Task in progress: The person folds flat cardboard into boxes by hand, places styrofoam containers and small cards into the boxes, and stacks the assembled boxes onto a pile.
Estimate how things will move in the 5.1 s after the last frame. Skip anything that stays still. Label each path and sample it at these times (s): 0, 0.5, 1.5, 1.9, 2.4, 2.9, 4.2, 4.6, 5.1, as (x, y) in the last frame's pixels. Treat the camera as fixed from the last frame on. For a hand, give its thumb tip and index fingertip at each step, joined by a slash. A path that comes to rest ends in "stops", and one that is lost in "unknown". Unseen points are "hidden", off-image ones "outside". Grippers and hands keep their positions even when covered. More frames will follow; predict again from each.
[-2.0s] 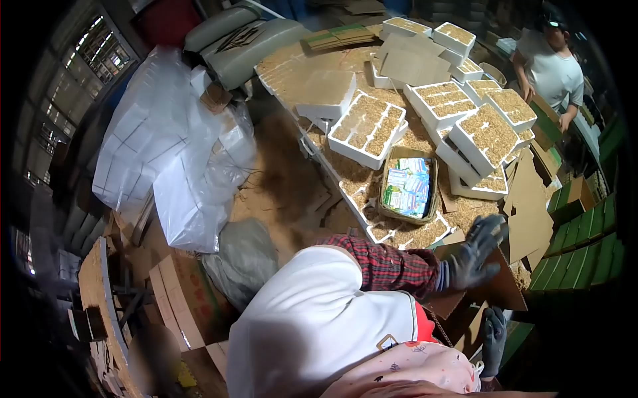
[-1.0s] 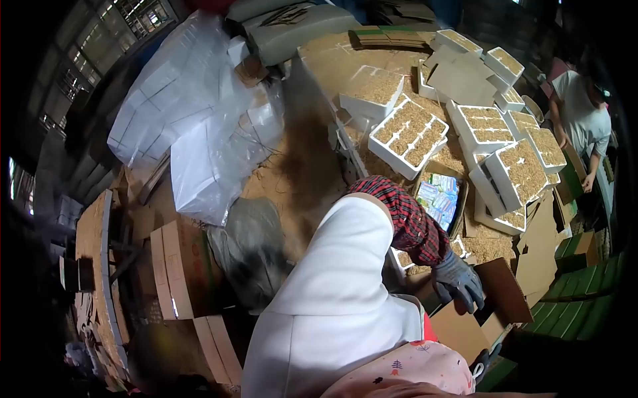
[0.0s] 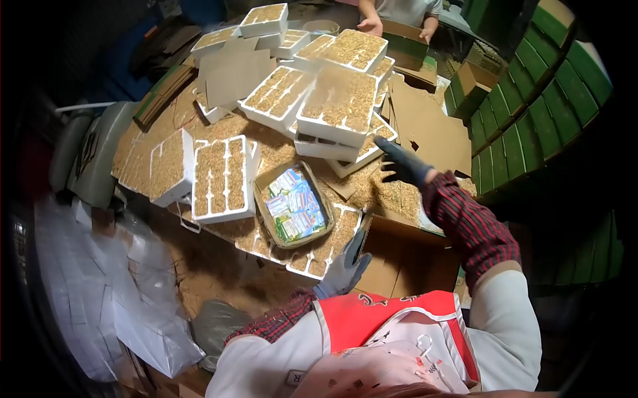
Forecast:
green and brown cardboard box: (407, 261) (407, 258) (408, 266) (408, 266) (408, 266) (412, 268) (532, 302) (521, 269) (527, 256)
green and brown cardboard box: hidden (476, 275) (476, 275) (476, 275) (476, 275) (476, 275) (476, 275) (476, 275) (453, 272)
styrofoam tray filled with husks: (339, 101) (404, 173) (394, 273) (413, 276) (413, 276) hidden hidden hidden hidden
brown cardboard sheet: hidden hidden (445, 155) (444, 147) (475, 161) (412, 280) (525, 300) (515, 266) hidden
small colorful card: hidden hidden hidden (294, 188) (427, 264) hidden hidden hidden hidden
left hand: (370, 258)/(361, 233) (364, 254)/(361, 229) (280, 198)/(273, 192) (274, 194)/(273, 184) (395, 258)/(409, 247) (388, 292)/(411, 269) (499, 238)/(506, 217) (484, 239)/(492, 236) (403, 283)/(393, 245)
right hand: (384, 147)/(374, 155) (453, 184)/(441, 178) (416, 263)/(421, 254) (435, 169)/(438, 166) (493, 206)/(495, 194) (433, 282)/(433, 276) (522, 332)/(526, 330) (514, 297)/(516, 294) (471, 293)/(477, 290)

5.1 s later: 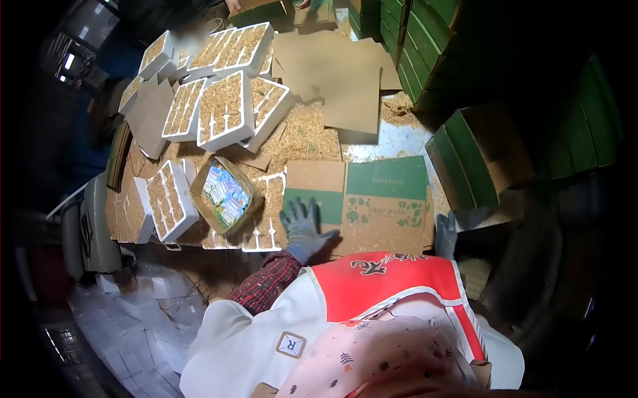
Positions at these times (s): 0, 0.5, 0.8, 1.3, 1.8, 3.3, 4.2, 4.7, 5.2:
green and brown cardboard box: (361, 207) (346, 212) (347, 210) (315, 228) (324, 212) (332, 217) stops
styrofoam tray filled with husks: (224, 109) (224, 109) (224, 109) (224, 109) (224, 109) (294, 142) (332, 223) stops
brown cardboard sheet: (352, 92) (352, 92) (352, 92) (352, 92) (352, 92) (352, 92) (350, 99) (315, 82) (169, 161)
handful of husks: hidden hidden hidden hidden hidden hidden (380, 105) (380, 105) (374, 125)
left hand: (339, 230)/(312, 195) (308, 235)/(296, 199) (292, 269)/(313, 222) (276, 202)/(275, 175) (340, 195)/(354, 194) (281, 221)/(277, 201) (336, 121)/(317, 103) (282, 108)/(280, 107) (177, 217)/(177, 213)
right hand: (442, 217)/(451, 210) (436, 198)/(441, 183) (450, 144)/(443, 129) (391, 207)/(403, 167) (384, 216)/(396, 186) (319, 129)/(322, 128) (355, 196)/(360, 191) (348, 201)/(349, 195) (376, 128)/(378, 116)

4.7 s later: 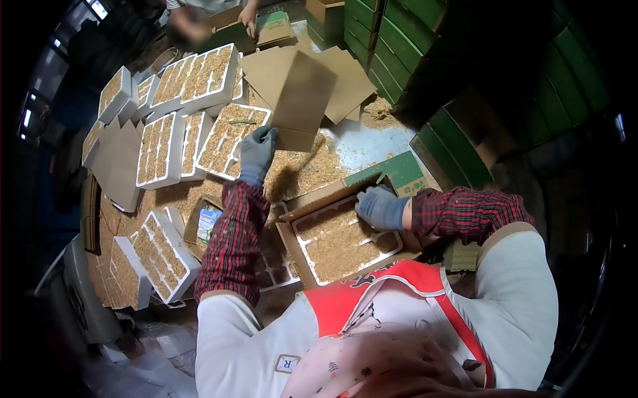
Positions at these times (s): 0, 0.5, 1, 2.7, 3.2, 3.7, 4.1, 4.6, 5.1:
green and brown cardboard box: (344, 235) (344, 235) (344, 235) (350, 238) (477, 192) (481, 124) stops
green and brown cardboard box: (397, 174) (397, 174) (397, 174) (397, 174) (397, 174) (397, 174) (408, 215) (457, 276) (400, 291)
brown cardboard sheet: (302, 99) (164, 213) (126, 252) (336, 251) (464, 181) (478, 126) (489, 126) hidden hidden
handful of husks: (379, 112) (358, 133) hidden hidden hidden hidden hidden hidden hidden
left hand: (275, 131)/(270, 131) (189, 277)/(186, 272) (168, 308)/(164, 304) (301, 261)/(291, 244) (431, 173)/(426, 143) (434, 129)/(434, 110) (364, 261)/(333, 232) (371, 297)/(389, 257) (335, 247)/(317, 218)
right hand: (369, 213)/(367, 207) (360, 136)/(360, 124) (236, 182)/(217, 165) (374, 215)/(382, 191) (517, 217)/(517, 206) (494, 152)/(502, 158) (442, 207)/(448, 201) (493, 149)/(466, 140) (425, 206)/(428, 177)

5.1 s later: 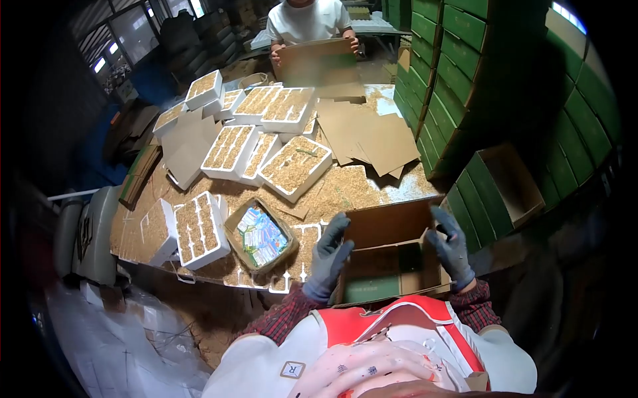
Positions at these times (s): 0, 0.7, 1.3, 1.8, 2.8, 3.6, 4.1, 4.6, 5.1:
green and brown cardboard box: (389, 251) (379, 253) (376, 252) (370, 245) (381, 254) (372, 262) (370, 261) (339, 267) (378, 261)
styrofoam tray filled with husks: (339, 191) (339, 191) (339, 191) (339, 191) (339, 191) (342, 192) (388, 198) (385, 259) (376, 273)
left hand: (352, 245)/(346, 220) (337, 288)/(356, 263) (336, 285)/(346, 272) (330, 260)/(345, 254) (322, 208)/(337, 212) (328, 254)/(318, 237) (331, 230)/(331, 220) (331, 232)/(333, 223) (260, 234)/(243, 216)
right hand: (429, 234)/(435, 212) (423, 260)/(433, 240) (421, 258)/(425, 238) (424, 266)/(426, 243) (425, 202)/(414, 198) (354, 185)/(359, 179) (404, 175)/(395, 175) (383, 242)/(371, 226) (373, 253)/(375, 243)

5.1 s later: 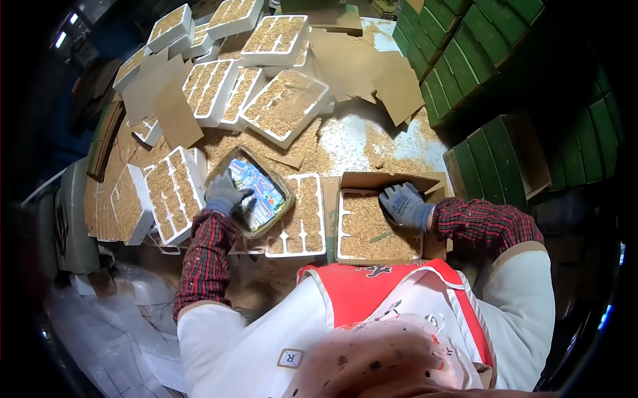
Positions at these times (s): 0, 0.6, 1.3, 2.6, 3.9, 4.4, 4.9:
green and brown cardboard box: (391, 217) (391, 217) (391, 217) (537, 154) (533, 149) stops
green and brown cardboard box: (331, 214) (331, 214) (331, 214) (331, 214) (425, 207) (410, 206) (408, 186)
brown cardboard sheet: (399, 90) (380, 100) (400, 216) (542, 150) hidden hidden hidden
small colorful card: (242, 191) (238, 177) hidden hidden hidden hidden hidden
left hand: (250, 192)/(226, 172) (227, 196)/(225, 193) (383, 252)/(409, 227) (483, 135)/(491, 115) (399, 252)/(401, 217) (425, 221)/(432, 204) (359, 206)/(367, 172)
right hand: (387, 213)/(389, 201) (385, 114)/(386, 103) (411, 242)/(432, 218) (552, 193)/(546, 195) (449, 163)/(468, 147) (469, 242)/(452, 204) (476, 192)/(468, 172)

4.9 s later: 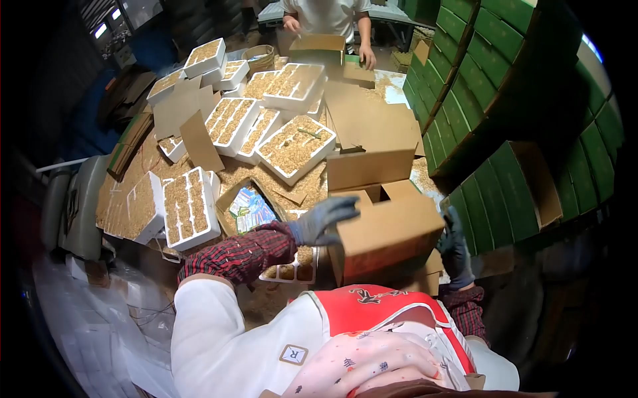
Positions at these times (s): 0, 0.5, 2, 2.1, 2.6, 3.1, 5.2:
green and brown cardboard box: (384, 219) (348, 240) (370, 224) (362, 224) (321, 221) (321, 221) (559, 184)
styrofoam tray filled with husks: (295, 147) (295, 147) (369, 247) (358, 246) (360, 253) (340, 240) hidden
small colorful card: hidden hidden hidden hidden (256, 219) (235, 208) hidden
left hand: (340, 233)/(351, 206) (331, 239)/(320, 214) (335, 218)/(336, 207) (331, 218)/(332, 208) (260, 228)/(255, 217) (236, 220)/(230, 205) (498, 169)/(502, 144)
right hand: (455, 230)/(449, 212) (376, 191)/(375, 200) (386, 230)/(387, 221) (378, 233)/(378, 217) (341, 260)/(339, 247) (307, 159)/(316, 156) (563, 243)/(565, 227)

